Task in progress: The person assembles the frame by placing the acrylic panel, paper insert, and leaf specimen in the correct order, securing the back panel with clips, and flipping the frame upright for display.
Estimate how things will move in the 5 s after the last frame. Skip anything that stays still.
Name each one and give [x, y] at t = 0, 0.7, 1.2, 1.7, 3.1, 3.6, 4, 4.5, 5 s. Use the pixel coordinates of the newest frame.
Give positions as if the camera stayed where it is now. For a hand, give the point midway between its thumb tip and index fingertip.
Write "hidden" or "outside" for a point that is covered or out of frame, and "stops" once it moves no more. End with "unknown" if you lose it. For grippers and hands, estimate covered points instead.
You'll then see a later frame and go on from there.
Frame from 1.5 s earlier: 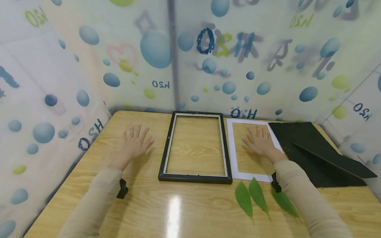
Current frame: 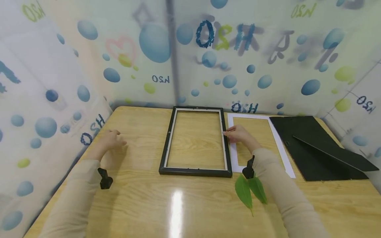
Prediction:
clear acrylic panel: [133, 138] [133, 138] [132, 139] [131, 139] [143, 132] [170, 133] [188, 135] [194, 136] [196, 137]
left hand: [119, 137] [103, 145] [104, 146] [104, 145] [120, 139] [145, 139] [161, 140] [168, 139] [169, 140]

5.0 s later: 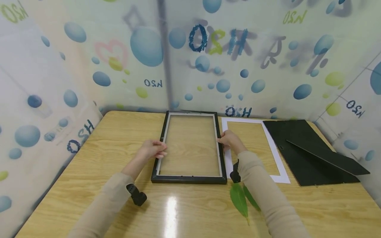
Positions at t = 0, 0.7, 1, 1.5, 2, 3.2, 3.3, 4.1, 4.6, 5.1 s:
left hand: [162, 146] [161, 150] [161, 149] [168, 140] [179, 150] [159, 138] stops
right hand: [216, 139] [216, 139] [216, 139] [216, 139] [216, 139] [216, 139] [216, 139] [271, 149] [272, 151] [273, 138]

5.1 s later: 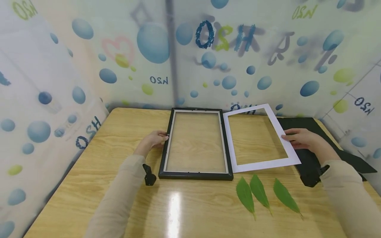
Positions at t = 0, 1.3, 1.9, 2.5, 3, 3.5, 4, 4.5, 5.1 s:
white paper mat insert: [257, 138] [238, 135] [227, 135] [213, 137] [207, 139] [197, 139] stops
right hand: [279, 136] [260, 131] [246, 134] [234, 138] [229, 143] [218, 142] [218, 142] [218, 143] [232, 146]

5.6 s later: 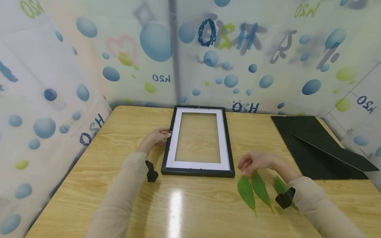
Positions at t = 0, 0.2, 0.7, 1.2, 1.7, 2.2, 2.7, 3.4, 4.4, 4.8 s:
green leaf: [246, 192] [246, 192] [246, 192] [246, 185] [244, 169] [225, 144] [207, 129] [194, 125] [191, 123] [191, 123]
right hand: [238, 172] [238, 178] [241, 181] [242, 176] [240, 160] [222, 138] [203, 124] [192, 120] [204, 121] [220, 128]

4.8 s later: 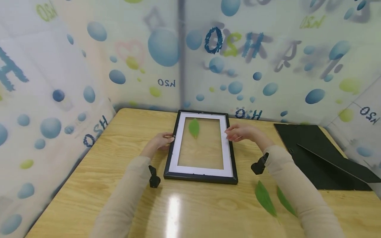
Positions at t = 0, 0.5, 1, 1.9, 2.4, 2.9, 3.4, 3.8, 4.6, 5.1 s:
green leaf: [265, 198] [265, 198] [265, 198] [267, 195] [266, 187] [258, 175] [246, 158] [236, 147] [217, 131] [213, 129]
right hand: [223, 133] [239, 149] [252, 174] [261, 186] [260, 176] [253, 166] [241, 150] [232, 140] [216, 125] [212, 122]

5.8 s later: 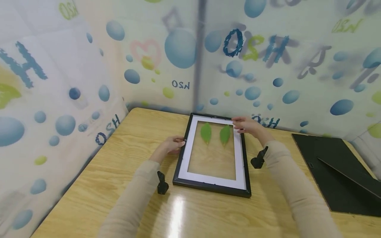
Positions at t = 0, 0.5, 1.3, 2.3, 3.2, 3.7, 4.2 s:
green leaf: [309, 222] [309, 222] [309, 222] [309, 222] [307, 215] [293, 196] [273, 181]
right hand: [230, 121] [245, 128] [270, 147] [297, 200] [299, 198] [284, 180] [264, 166]

